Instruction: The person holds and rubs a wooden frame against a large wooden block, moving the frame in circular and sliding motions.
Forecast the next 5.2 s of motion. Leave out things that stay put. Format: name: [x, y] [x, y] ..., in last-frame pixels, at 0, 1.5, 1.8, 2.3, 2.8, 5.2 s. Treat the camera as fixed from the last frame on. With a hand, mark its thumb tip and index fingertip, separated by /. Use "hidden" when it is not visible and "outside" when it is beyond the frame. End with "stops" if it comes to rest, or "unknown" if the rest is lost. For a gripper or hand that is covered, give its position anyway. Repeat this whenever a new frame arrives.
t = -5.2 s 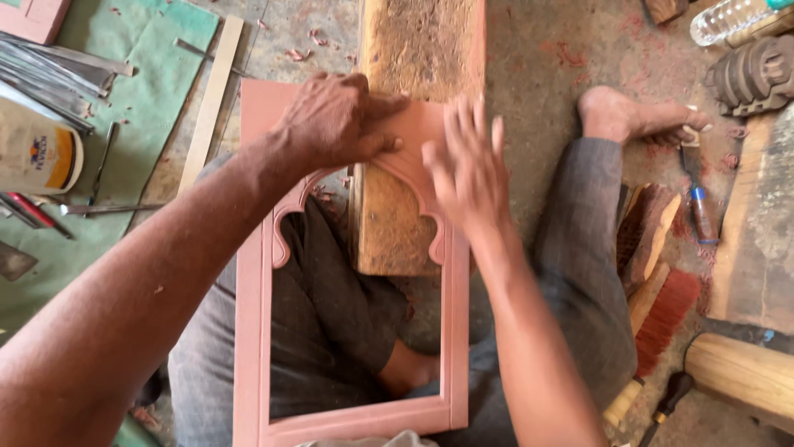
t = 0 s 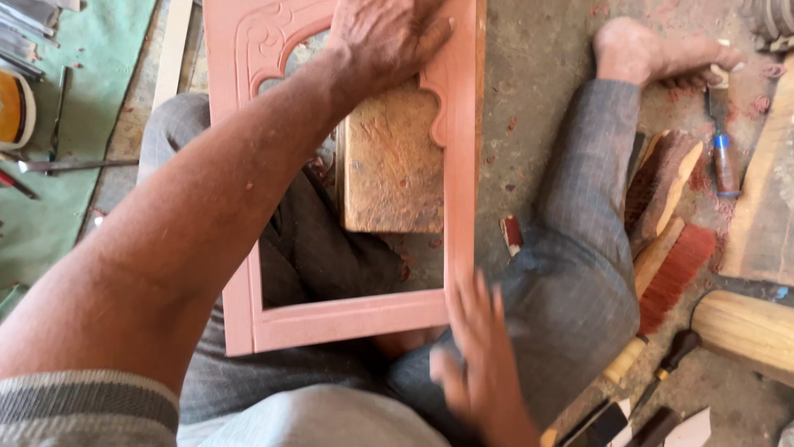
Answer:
pink carved wooden frame: [345, 124] [353, 156] [355, 169] [343, 166] [359, 145] hidden
left hand: [450, 24]/[432, 5] [452, 12]/outside [447, 6]/outside [439, 6]/outside [442, 12]/outside unknown
right hand: [434, 342]/[452, 270] [443, 185]/[465, 130] [453, 127]/[477, 78] [446, 137]/[469, 86] [437, 207]/[465, 155] [397, 260]/[431, 191]

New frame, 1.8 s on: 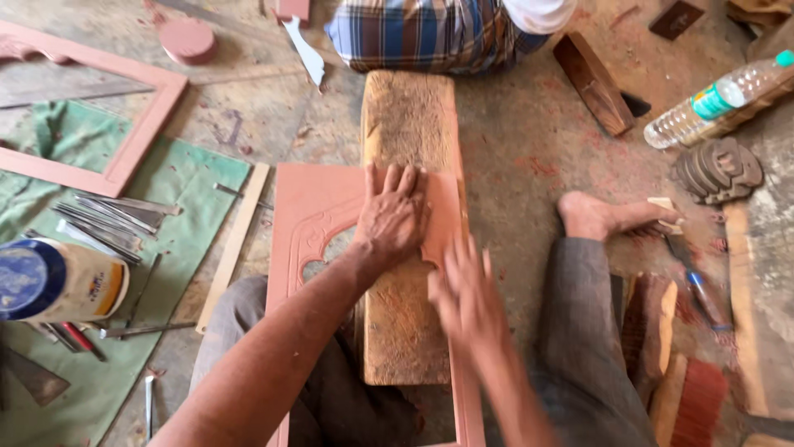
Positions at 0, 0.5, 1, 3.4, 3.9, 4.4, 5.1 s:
pink carved wooden frame: [370, 317] [360, 315] [373, 297] hidden hidden [321, 257] [293, 260]
small piece of sandpaper: hidden hidden hidden hidden [460, 372] [460, 258] [432, 319]
left hand: [428, 202]/[419, 167] [423, 204]/[416, 173] [426, 205]/[427, 182] unknown
right hand: [442, 280]/[457, 244] [438, 287]/[453, 249] [436, 344]/[455, 300] [405, 395]/[431, 331] outside/[459, 380] [432, 310]/[457, 260] [382, 376]/[433, 319]

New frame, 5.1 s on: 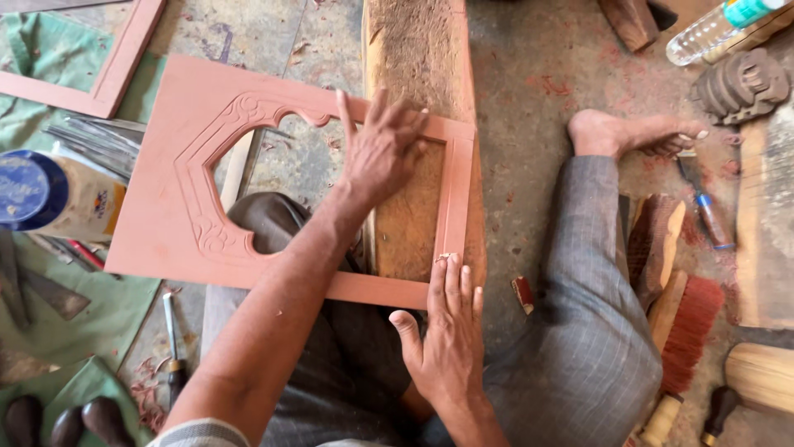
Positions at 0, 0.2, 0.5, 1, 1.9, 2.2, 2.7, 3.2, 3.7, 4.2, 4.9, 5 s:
pink carved wooden frame: [298, 192] [302, 190] [295, 188] [290, 185] [294, 180] [296, 181] [284, 184] [287, 185] [284, 180] [278, 182] [287, 189] [286, 185]
small piece of sandpaper: [445, 257] hidden hidden hidden [446, 236] hidden hidden hidden hidden hidden hidden hidden
left hand: [420, 142]/[418, 111] [423, 143]/[428, 114] [414, 130]/[423, 110] [415, 126]/[421, 113] [413, 126]/[420, 110] [409, 125]/[418, 113] [404, 119]/[411, 109] [405, 118]/[410, 106] [404, 116]/[408, 104] [401, 114]/[407, 104] [406, 119]/[411, 110] [406, 119]/[411, 110]
right hand: [394, 311]/[446, 257] [416, 225]/[460, 183] [411, 231]/[449, 186] [413, 212]/[449, 171] [411, 278]/[445, 229] [426, 149]/[449, 117] [417, 167]/[441, 130] [412, 231]/[435, 188] [410, 246]/[436, 201] [407, 256]/[432, 211] [416, 168]/[436, 130] [415, 200]/[435, 158]

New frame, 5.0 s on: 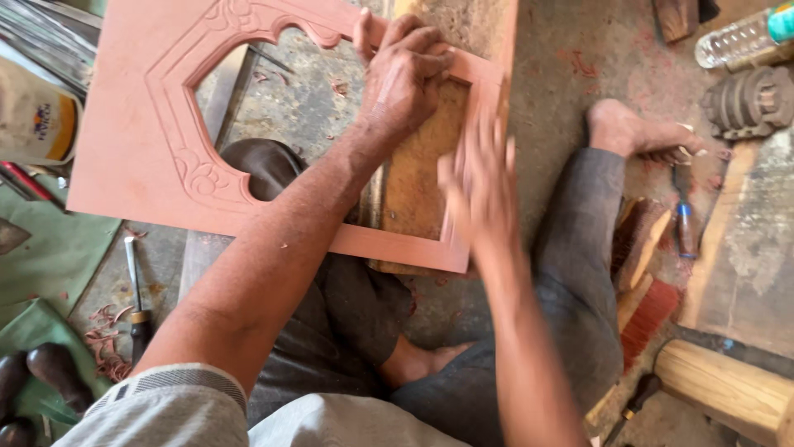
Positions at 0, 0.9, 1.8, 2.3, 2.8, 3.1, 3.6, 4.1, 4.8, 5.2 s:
pink carved wooden frame: [288, 124] [285, 125] [286, 118] [286, 112] [290, 116] [296, 129] [287, 112] [287, 106] [280, 108] [271, 106]
left hand: [444, 72]/[452, 62] [444, 70]/[453, 57] [442, 72]/[451, 60] [444, 70]/[455, 57] [447, 71]/[458, 58] [448, 76]/[457, 57] [451, 70]/[461, 49] [456, 71]/[466, 59] [452, 60]/[460, 38] [452, 60]/[459, 46]
right hand: [446, 171]/[471, 125] [440, 169]/[471, 123] [421, 276]/[450, 217] [422, 263]/[456, 204] [423, 241]/[459, 182] [447, 113]/[475, 74] [444, 127]/[487, 81] [460, 103]/[494, 61] [451, 148]/[482, 105] [448, 144]/[485, 96]

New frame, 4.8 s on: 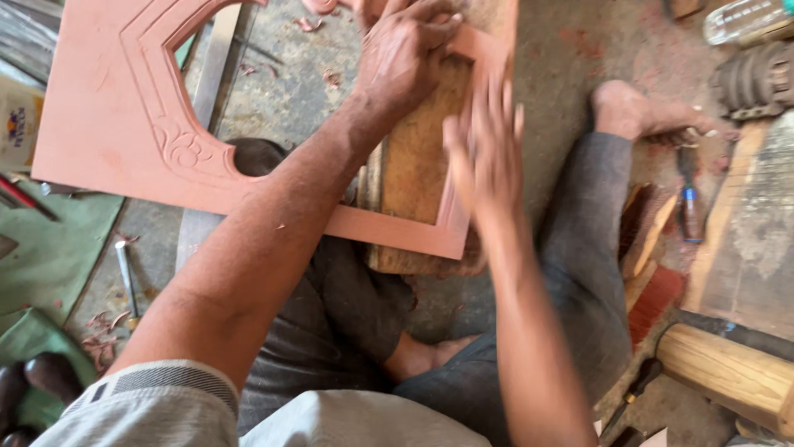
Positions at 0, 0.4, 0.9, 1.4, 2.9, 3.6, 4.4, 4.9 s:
pink carved wooden frame: [273, 97] [265, 95] [263, 92] [281, 106] [301, 110] [309, 111] [412, 248] [416, 246]
small piece of sandpaper: hidden hidden hidden hidden hidden [501, 143] [455, 122] [423, 109]
left hand: [449, 41]/[456, 17] [449, 41]/[455, 26] [444, 39]/[439, 39] [451, 51]/[461, 10] [456, 52]/[467, 17] [456, 57]/[467, 23] [384, 178]/[332, 181] [389, 178]/[334, 182]
right hand: [450, 133]/[481, 87] [447, 129]/[485, 78] [432, 189]/[470, 135] [433, 213]/[476, 151] [461, 87]/[509, 47] [439, 178]/[497, 130] [433, 128]/[482, 72] [403, 161]/[442, 100]

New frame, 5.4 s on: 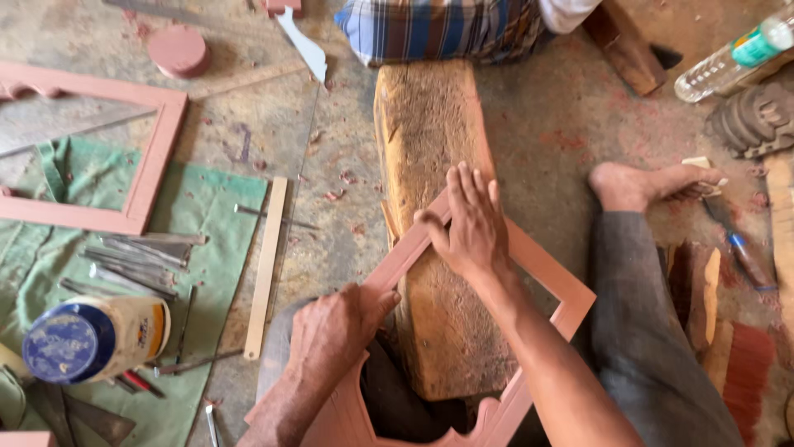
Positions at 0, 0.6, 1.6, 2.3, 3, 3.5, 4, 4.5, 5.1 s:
pink carved wooden frame: [424, 354] [434, 352] [417, 350] [419, 346] [413, 366] [403, 361] [427, 364] [439, 364] [400, 364]
left hand: [394, 303]/[354, 314] [366, 363]/[318, 352] [348, 379]/[301, 368] [308, 424]/[288, 402] [296, 431]/[285, 412] [286, 431]/[274, 411] [385, 309]/[344, 252] [407, 268]/[389, 233] [383, 276]/[352, 241]
right hand: [415, 219]/[447, 181] [429, 225]/[463, 171] [392, 264]/[395, 222] [399, 254]/[420, 199] [420, 255]/[439, 205] [336, 338]/[352, 269] [416, 233]/[449, 177] [500, 267]/[554, 241] [455, 353]/[507, 293]

